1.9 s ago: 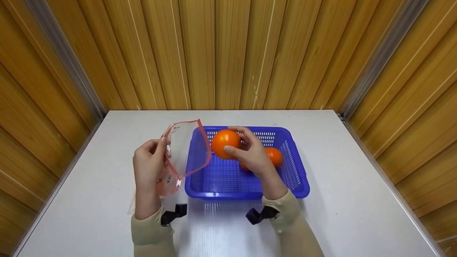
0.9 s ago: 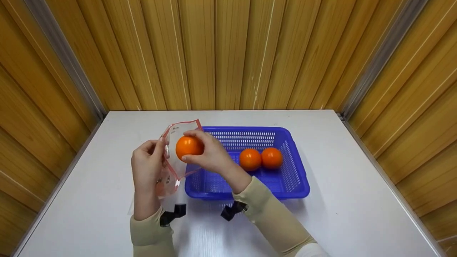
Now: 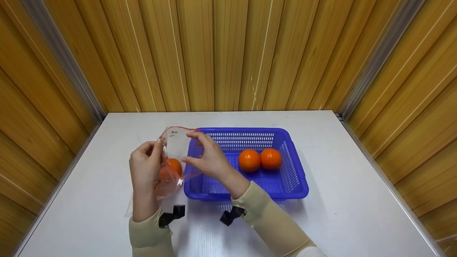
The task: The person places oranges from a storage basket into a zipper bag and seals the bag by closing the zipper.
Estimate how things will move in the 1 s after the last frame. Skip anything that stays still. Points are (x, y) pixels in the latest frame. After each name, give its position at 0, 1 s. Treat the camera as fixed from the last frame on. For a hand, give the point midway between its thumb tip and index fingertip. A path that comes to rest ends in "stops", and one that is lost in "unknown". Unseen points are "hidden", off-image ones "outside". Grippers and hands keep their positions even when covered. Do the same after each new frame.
right hand: (188, 149) (199, 145)

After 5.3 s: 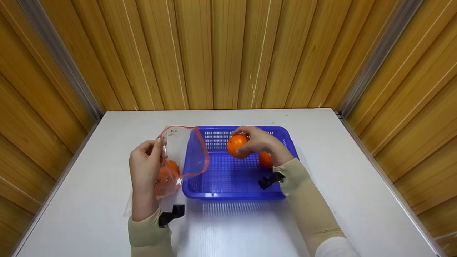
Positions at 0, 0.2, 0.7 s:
orange: (239, 146) (237, 143) (230, 140)
right hand: (239, 146) (237, 143) (232, 137)

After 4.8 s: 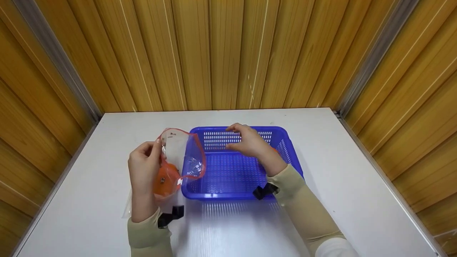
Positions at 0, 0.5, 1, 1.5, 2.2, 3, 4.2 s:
orange: (268, 158) (268, 158) (268, 158) (268, 158) (268, 158) (257, 142) (231, 132)
right hand: (230, 141) (246, 144) (259, 150) (265, 157) (269, 162) (255, 140) (239, 127)

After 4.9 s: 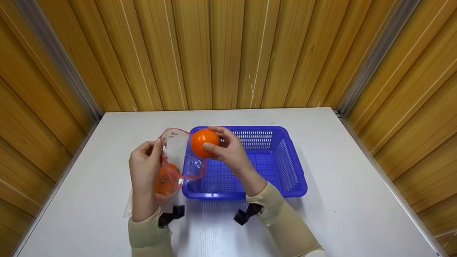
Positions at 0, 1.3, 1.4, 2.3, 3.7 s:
orange: (165, 182) (165, 182) (165, 182) (165, 184) (167, 191)

